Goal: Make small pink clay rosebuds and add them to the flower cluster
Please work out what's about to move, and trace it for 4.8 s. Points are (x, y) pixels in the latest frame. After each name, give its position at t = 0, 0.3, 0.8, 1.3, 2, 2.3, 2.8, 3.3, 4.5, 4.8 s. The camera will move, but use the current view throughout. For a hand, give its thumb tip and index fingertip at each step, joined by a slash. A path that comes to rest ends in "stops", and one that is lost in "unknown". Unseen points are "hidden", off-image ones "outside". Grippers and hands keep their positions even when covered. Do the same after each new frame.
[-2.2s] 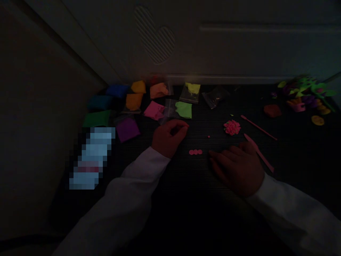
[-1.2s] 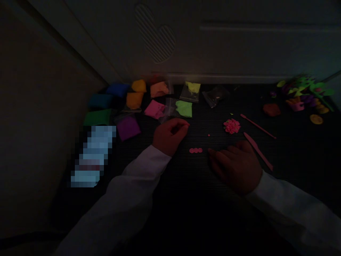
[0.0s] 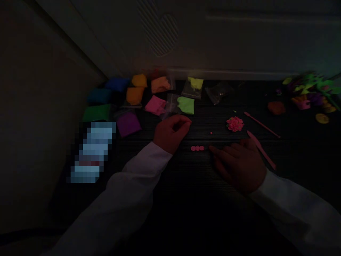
right hand: (215, 160)/(210, 149) (219, 157)/(213, 144) (221, 157)/(213, 146) (218, 160)/(212, 149) (217, 162)/(212, 151) (216, 161)/(211, 150) (214, 162)/(210, 150) (218, 159)/(213, 145) (218, 151)/(214, 147) (217, 151)/(214, 147)

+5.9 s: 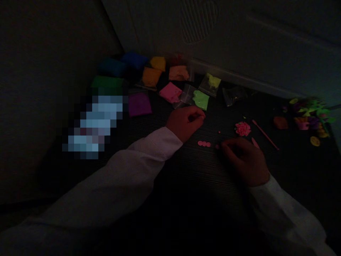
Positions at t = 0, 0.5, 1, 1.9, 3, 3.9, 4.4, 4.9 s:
small pink clay petal piece: (217, 146) (217, 146) (218, 145) (214, 144) (214, 145) (213, 144) (211, 144) (210, 144)
left hand: (203, 119)/(205, 118) (203, 118)/(205, 118) (204, 120)/(205, 119) (209, 143)/(211, 143) (209, 144)/(213, 144) (208, 145)/(212, 144) (209, 138)/(212, 138) (206, 130)/(208, 128)
right hand: (222, 148)/(222, 146) (220, 149)/(220, 147) (222, 146)/(221, 146) (218, 146)/(217, 145) (217, 146)/(216, 145) (219, 149)/(213, 144) (220, 149)/(215, 144) (219, 150)/(212, 143)

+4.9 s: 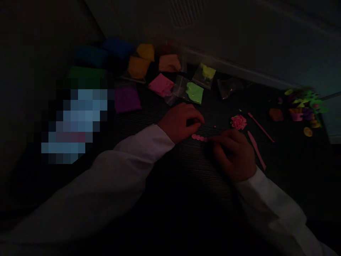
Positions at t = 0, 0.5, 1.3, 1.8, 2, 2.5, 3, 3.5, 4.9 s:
small pink clay petal piece: (215, 127) (213, 134) (210, 147) (216, 148) (215, 146) (214, 143) (218, 142) hidden (216, 137)
right hand: (215, 146)/(208, 139) (217, 130)/(215, 126) (215, 157)/(209, 150) (220, 150)/(219, 149) (218, 148)/(218, 145) (217, 145)/(217, 142) (222, 148)/(221, 144) (221, 151)/(214, 143) (225, 148)/(218, 139)

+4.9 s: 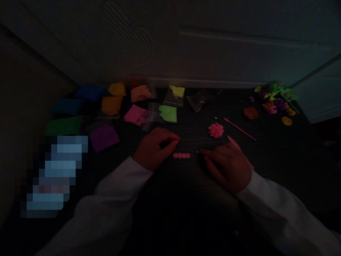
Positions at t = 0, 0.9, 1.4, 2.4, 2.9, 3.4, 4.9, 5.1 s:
right hand: (208, 160)/(200, 152) (203, 166)/(197, 154) (202, 166)/(197, 154) (203, 168)/(196, 154) (205, 164)/(197, 152) stops

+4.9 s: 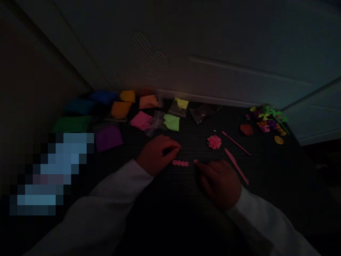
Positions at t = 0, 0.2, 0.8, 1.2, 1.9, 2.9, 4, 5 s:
left hand: (178, 151)/(180, 149) (177, 151)/(180, 149) (177, 151)/(180, 149) (178, 151)/(180, 149) (178, 151)/(181, 148) (178, 151)/(181, 149) (182, 162)/(185, 159) (183, 169)/(191, 166)
right hand: (202, 175)/(194, 163) (202, 175)/(195, 163) (202, 172)/(196, 161) (200, 160)/(195, 158) (198, 161)/(196, 162) (200, 160)/(197, 162) (193, 162)/(192, 162) (198, 164)/(192, 162)

